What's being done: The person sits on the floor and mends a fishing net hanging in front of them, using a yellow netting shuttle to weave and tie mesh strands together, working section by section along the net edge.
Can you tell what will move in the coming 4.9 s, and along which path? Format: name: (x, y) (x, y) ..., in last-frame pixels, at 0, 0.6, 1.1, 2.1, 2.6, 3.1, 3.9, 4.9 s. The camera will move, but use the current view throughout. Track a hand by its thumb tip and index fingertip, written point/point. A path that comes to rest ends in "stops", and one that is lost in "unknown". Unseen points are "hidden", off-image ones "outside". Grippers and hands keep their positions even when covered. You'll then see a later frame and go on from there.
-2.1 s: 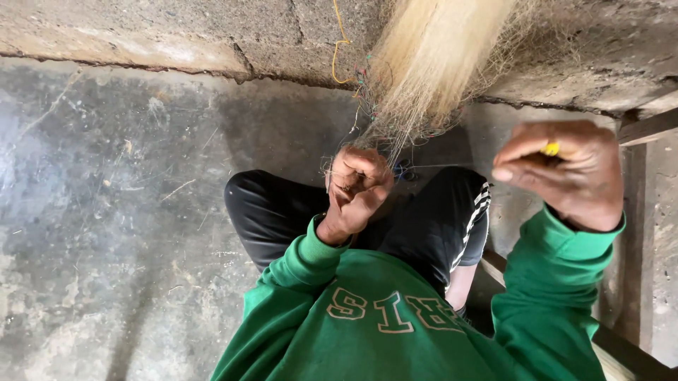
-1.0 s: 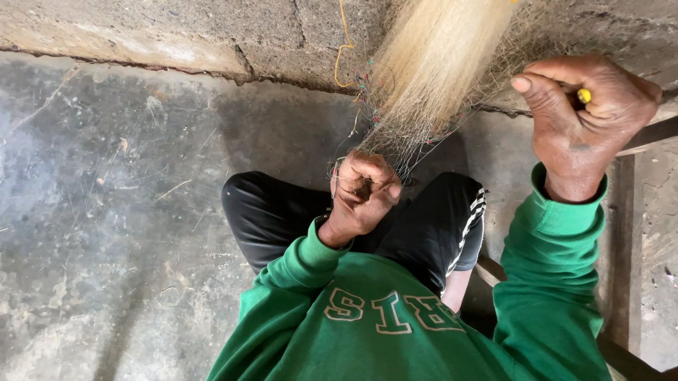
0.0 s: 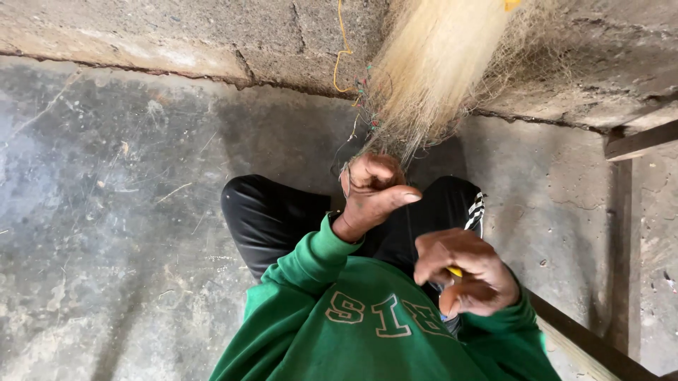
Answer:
yellow netting shuttle: (456, 272) (421, 171) (409, 171) (408, 176) (529, 265) (478, 209) (561, 219) (581, 199)
left hand: (418, 190)/(385, 184) (415, 231)/(391, 190) (409, 234)/(388, 184) (356, 153)/(398, 169) (376, 159)/(386, 170) (394, 173)/(381, 165) (399, 168)/(388, 163) (407, 166)/(403, 164)
right hand: (442, 293)/(419, 274) (411, 172)/(418, 165) (408, 173)/(409, 167) (397, 181)/(408, 166) (533, 264)/(520, 264) (450, 209)/(450, 191) (519, 226)/(517, 220) (549, 204)/(551, 210)

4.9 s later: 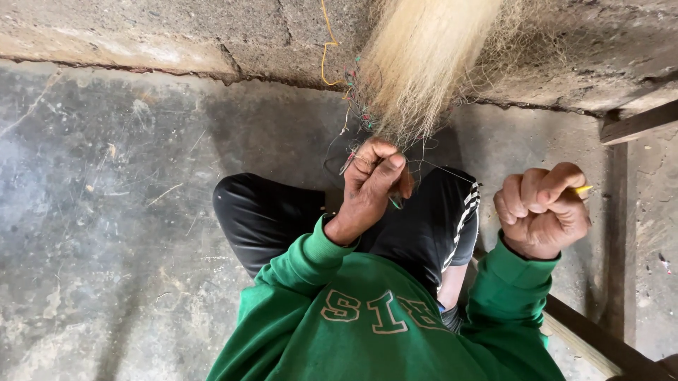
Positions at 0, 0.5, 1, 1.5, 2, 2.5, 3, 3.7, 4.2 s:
yellow netting shuttle: (578, 190) (535, 188) (442, 155) (429, 153) (424, 151) (432, 152) (393, 217) (413, 299) (412, 153)
pale fishing net: (422, 66) (426, 64) (426, 56) (425, 55) (421, 55) (423, 56) (424, 56) (429, 54) (421, 55)
left hand: (398, 162)/(394, 160) (390, 164)/(385, 158) (407, 172)/(404, 175) (405, 171)/(406, 171) (405, 172)/(406, 173) (408, 167)/(410, 174) (397, 156)/(396, 153) (401, 168)/(381, 147) (388, 182)/(371, 149)
right hand: (545, 197)/(547, 203) (538, 180)/(518, 172) (444, 157)/(432, 148) (425, 155)/(426, 155) (421, 154)/(423, 152) (430, 158)/(443, 140) (388, 223)/(376, 214) (409, 299)/(394, 307) (410, 156)/(411, 154)

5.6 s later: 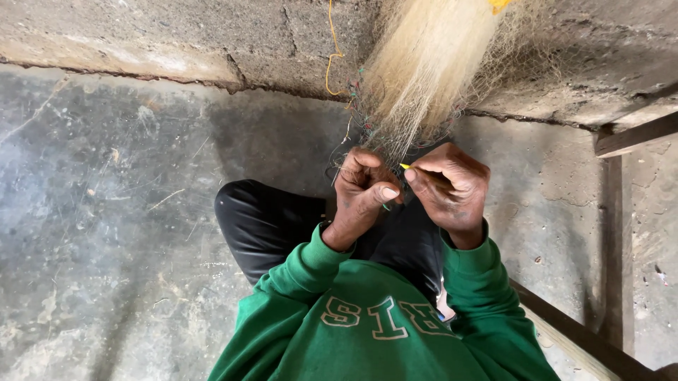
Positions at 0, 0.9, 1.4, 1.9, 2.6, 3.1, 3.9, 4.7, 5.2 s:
yellow netting shuttle: (409, 168) (603, 278) (500, 220) (366, 247) (408, 162) (401, 165) (519, 371) (434, 235) (427, 131)
left hand: (393, 189)/(378, 163) (384, 164)/(375, 161) (389, 167)/(377, 160) (402, 173)/(401, 177) (371, 177)/(392, 174) (356, 159)/(392, 177) (396, 164)/(378, 175) (356, 146)/(376, 164) (358, 173)/(370, 172)
right hand: (407, 166)/(411, 172) (607, 278)/(606, 265) (464, 219)/(461, 210) (346, 272)/(345, 216) (415, 162)/(412, 161) (402, 160)/(407, 162) (541, 378)/(525, 372) (423, 247)/(414, 244) (401, 140)/(402, 144)

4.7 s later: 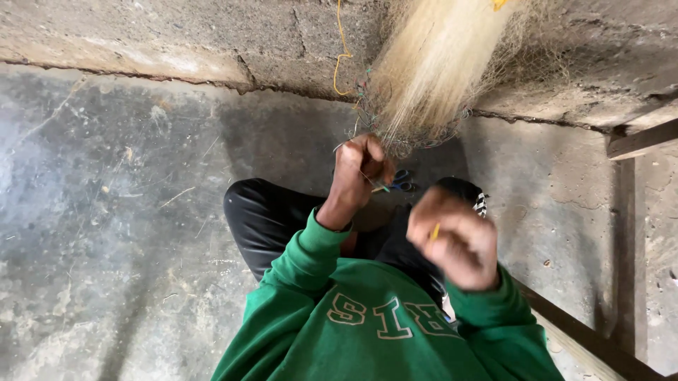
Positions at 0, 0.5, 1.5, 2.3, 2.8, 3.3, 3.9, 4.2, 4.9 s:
yellow netting shuttle: (435, 233) (431, 130) (406, 151) (406, 157) (404, 156) (388, 144) (394, 144) (386, 147) (505, 178)
pale fishing net: (432, 70) (433, 69) (431, 70) (431, 70) (431, 68) (432, 61) (432, 57) (433, 54) (433, 69)
left hand: (361, 144)/(380, 163) (362, 171)/(374, 171) (372, 160)/(384, 169) (395, 185)/(395, 179) (362, 143)/(393, 177) (366, 122)/(395, 179) (354, 121)/(396, 177) (366, 118)/(390, 175) (379, 157)/(388, 177)
right hand: (424, 245)/(415, 241) (404, 138)/(406, 143) (410, 152)/(413, 148) (413, 155)/(414, 156) (398, 155)/(411, 153) (387, 142)/(392, 127) (386, 139)/(394, 118) (386, 143)/(384, 135) (489, 178)/(497, 165)

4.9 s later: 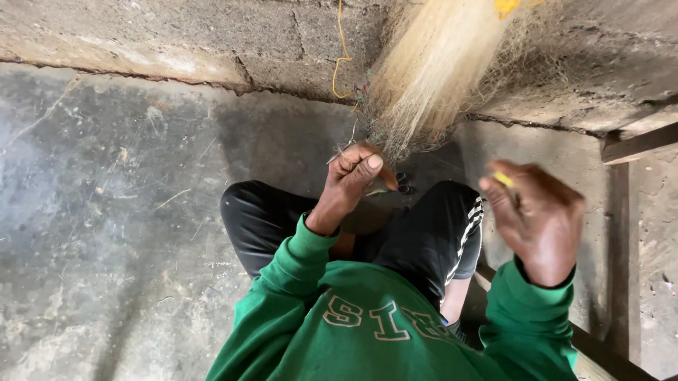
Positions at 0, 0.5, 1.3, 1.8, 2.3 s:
yellow netting shuttle: (505, 181) (382, 236) (354, 237) (337, 203) (325, 211)
left hand: (380, 160)/(388, 179) (366, 156)/(374, 169) (294, 167)/(356, 156) (259, 171)/(329, 159) (250, 213)/(318, 172)
right hand: (489, 181)/(497, 168) (387, 228)/(372, 217) (351, 228)/(343, 220) (358, 233)/(364, 221) (394, 195)/(389, 181)

